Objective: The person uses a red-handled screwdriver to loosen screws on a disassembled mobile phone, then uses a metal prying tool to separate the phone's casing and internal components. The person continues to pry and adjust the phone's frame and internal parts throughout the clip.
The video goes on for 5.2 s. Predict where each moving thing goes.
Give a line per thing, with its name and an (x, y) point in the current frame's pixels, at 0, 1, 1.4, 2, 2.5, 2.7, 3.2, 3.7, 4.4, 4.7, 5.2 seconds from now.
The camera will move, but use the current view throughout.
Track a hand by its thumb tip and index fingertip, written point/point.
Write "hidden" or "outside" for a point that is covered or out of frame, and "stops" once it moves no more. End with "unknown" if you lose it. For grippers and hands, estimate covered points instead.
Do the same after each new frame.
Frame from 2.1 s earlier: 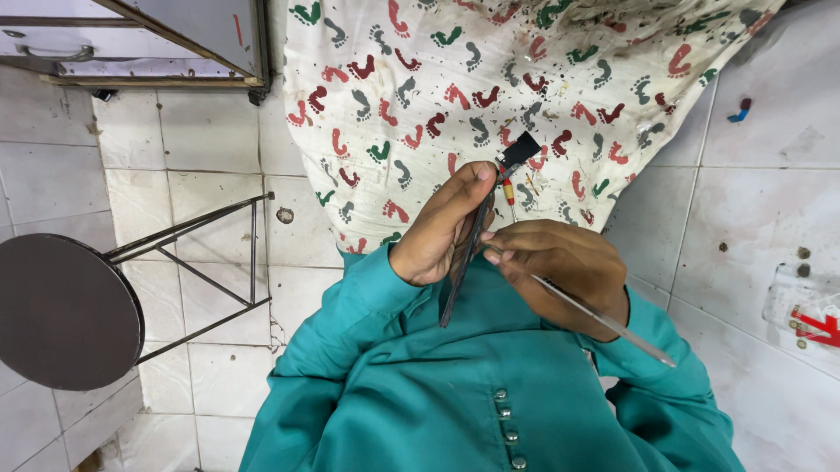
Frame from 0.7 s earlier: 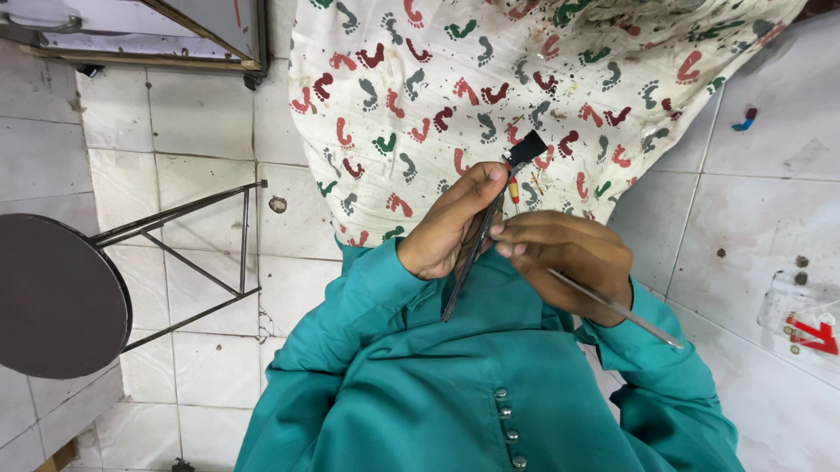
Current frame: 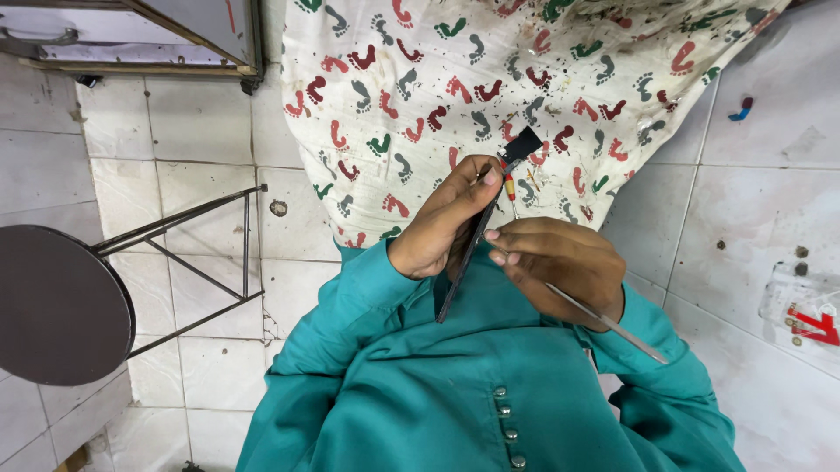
flat metal prying tool: (577, 303) (583, 297) (579, 313) (570, 314) (576, 302) (586, 303) (595, 305) (581, 309) (601, 309) (586, 309) (583, 289)
left hand: (491, 176)/(506, 175) (486, 172)/(503, 175) (487, 175)/(506, 176) (489, 183)/(498, 175) (485, 176)/(497, 172) (490, 181)/(500, 174) (461, 170)/(495, 170) (450, 180)/(503, 178) (478, 200)/(495, 177) (477, 193)/(491, 177) (475, 186)/(486, 172)
right hand: (499, 251)/(519, 260) (499, 256)/(511, 255) (498, 259)/(515, 262) (497, 262)/(510, 262) (501, 260)/(511, 255) (503, 260)/(519, 260) (505, 270)/(533, 260) (501, 291)/(516, 273) (502, 262)/(527, 267) (496, 260)/(520, 265) (497, 247)/(515, 252)

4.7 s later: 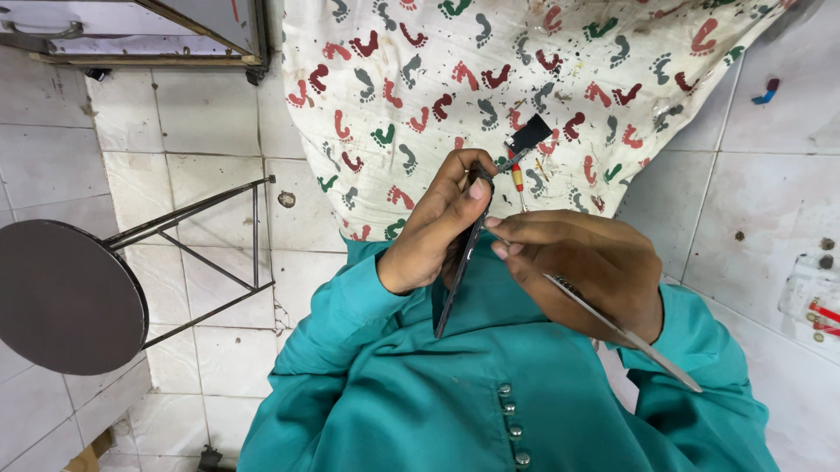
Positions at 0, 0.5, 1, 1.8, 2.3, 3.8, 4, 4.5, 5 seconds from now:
black disassembled mobile phone: (459, 256) (456, 249) (458, 238) (455, 241) (457, 247) (452, 225) (451, 227) (450, 226) (462, 233)
flat metal prying tool: (591, 309) (589, 288) (580, 285) (584, 288) (606, 251) (602, 204) (604, 205) (611, 193) (640, 205)
left hand: (480, 187)/(496, 171) (479, 180)/(491, 165) (478, 170)/(493, 162) (481, 178)/(497, 164) (481, 185)/(498, 172) (484, 141)/(508, 133) stops
right hand: (499, 257)/(522, 263) (500, 244)/(518, 249) (497, 245)/(516, 253) (504, 252)/(521, 252) (511, 240)/(534, 236) (514, 197)/(531, 194) (513, 203)/(530, 200) (512, 201)/(526, 196) (551, 189)/(573, 184)

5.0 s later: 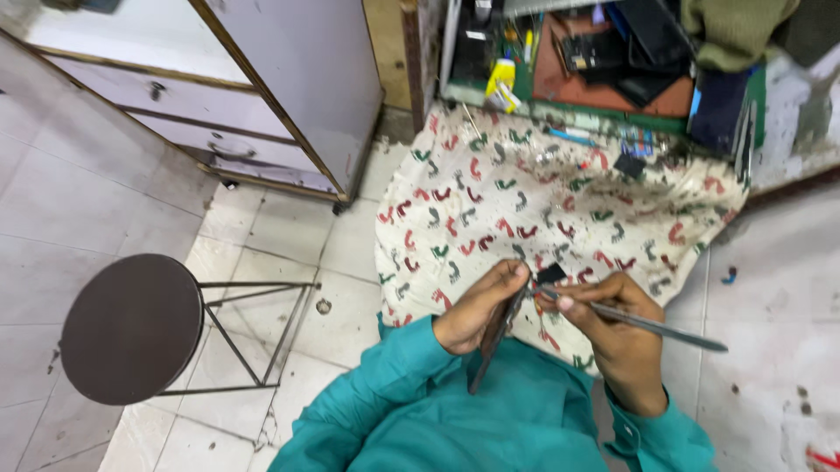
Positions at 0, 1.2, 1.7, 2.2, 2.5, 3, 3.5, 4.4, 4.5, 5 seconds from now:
flat metal prying tool: (626, 317) (623, 323) (622, 319) (620, 324) (623, 320) (617, 327) (612, 332) (622, 341) (618, 341) (608, 334)
right hand: (567, 299)/(582, 299) (551, 305)/(570, 305) (548, 308)/(566, 308) (549, 310)/(568, 310) (550, 308)/(567, 308) (544, 314)/(563, 314) (544, 312)/(562, 311) (557, 322)/(574, 319) (551, 324)/(569, 321) (545, 329)/(562, 329)

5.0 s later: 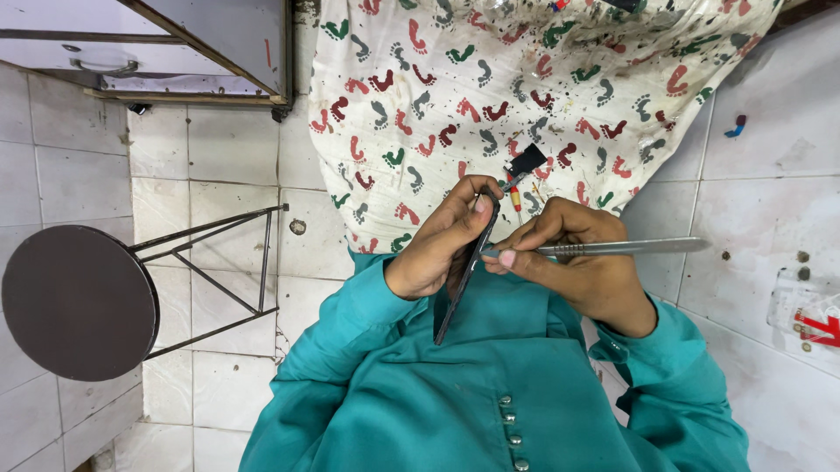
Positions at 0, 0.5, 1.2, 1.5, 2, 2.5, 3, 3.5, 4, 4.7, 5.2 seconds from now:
black disassembled mobile phone: (465, 267) (456, 266) (568, 337) (468, 224) (463, 216) (425, 219) (426, 225) (438, 246) (453, 251) (457, 257) (458, 258)
flat metal prying tool: (593, 249) (613, 252) (570, 212) (503, 215) (483, 194) stops
left hand: (480, 200)/(503, 196) (460, 188)/(501, 193) (532, 345)/(584, 276) (458, 142)/(492, 150) (459, 148)/(472, 149) (412, 156)/(426, 157) (412, 164)/(428, 164) (428, 176)/(474, 185) (441, 199)/(496, 223) (445, 208)/(494, 204) (460, 222)/(481, 193)
right hand: (517, 255)/(536, 252) (542, 239)/(556, 235) (524, 221)/(524, 215) (499, 224)/(512, 222) (461, 257)/(469, 197) (531, 180)/(531, 168) (523, 136)/(521, 127) (524, 181)/(521, 174) (502, 224)/(487, 212) (496, 227)/(479, 219) (489, 223)/(476, 211)

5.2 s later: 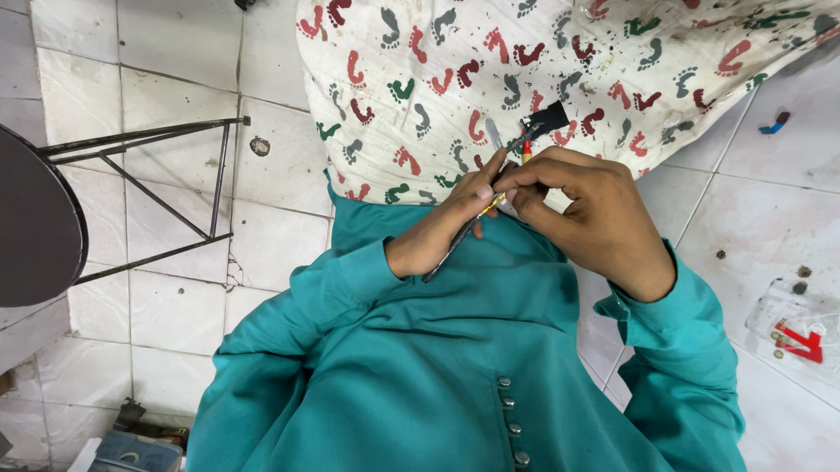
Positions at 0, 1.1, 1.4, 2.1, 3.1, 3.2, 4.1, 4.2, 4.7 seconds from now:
black disassembled mobile phone: (466, 226) (498, 207) (491, 244) (489, 256) (515, 251) (515, 251) (521, 262) (520, 266) (526, 263)
small yellow phone button strip: (491, 205) (507, 203) (504, 215) (504, 226) hidden hidden hidden hidden hidden
left hand: (479, 187)/(501, 152) (492, 221)/(518, 166) (493, 226)/(545, 214) (489, 239)/(534, 227) (494, 264)/(530, 239) (495, 266)/(526, 255) (506, 282)/(542, 250) (507, 288)/(543, 249) (512, 283)/(550, 240)
right hand: (517, 195)/(504, 178) (531, 207)/(555, 175) (531, 218)/(541, 186) (511, 236)/(523, 191) (514, 258)/(528, 221) (516, 260)/(529, 224) (526, 275)/(537, 245) (527, 278)/(539, 253) (526, 278)/(537, 238)

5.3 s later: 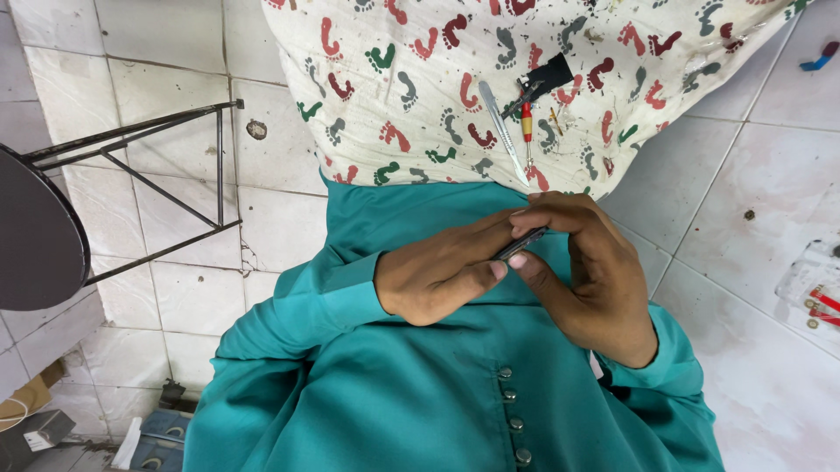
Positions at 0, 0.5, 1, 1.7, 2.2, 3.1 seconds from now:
black disassembled mobile phone: (517, 245) (515, 239) (519, 220) (486, 220) (490, 225) (489, 226)
left hand: (494, 270)/(534, 219) (493, 265)/(529, 220) (497, 232)/(534, 151) (505, 220)/(500, 140) (511, 235)/(497, 161) (511, 233)/(494, 163)
right hand: (514, 259)/(521, 218) (514, 254)/(513, 209) (529, 243)/(576, 193) (513, 242)/(522, 225) (529, 248)/(532, 228) (528, 241)/(533, 230)

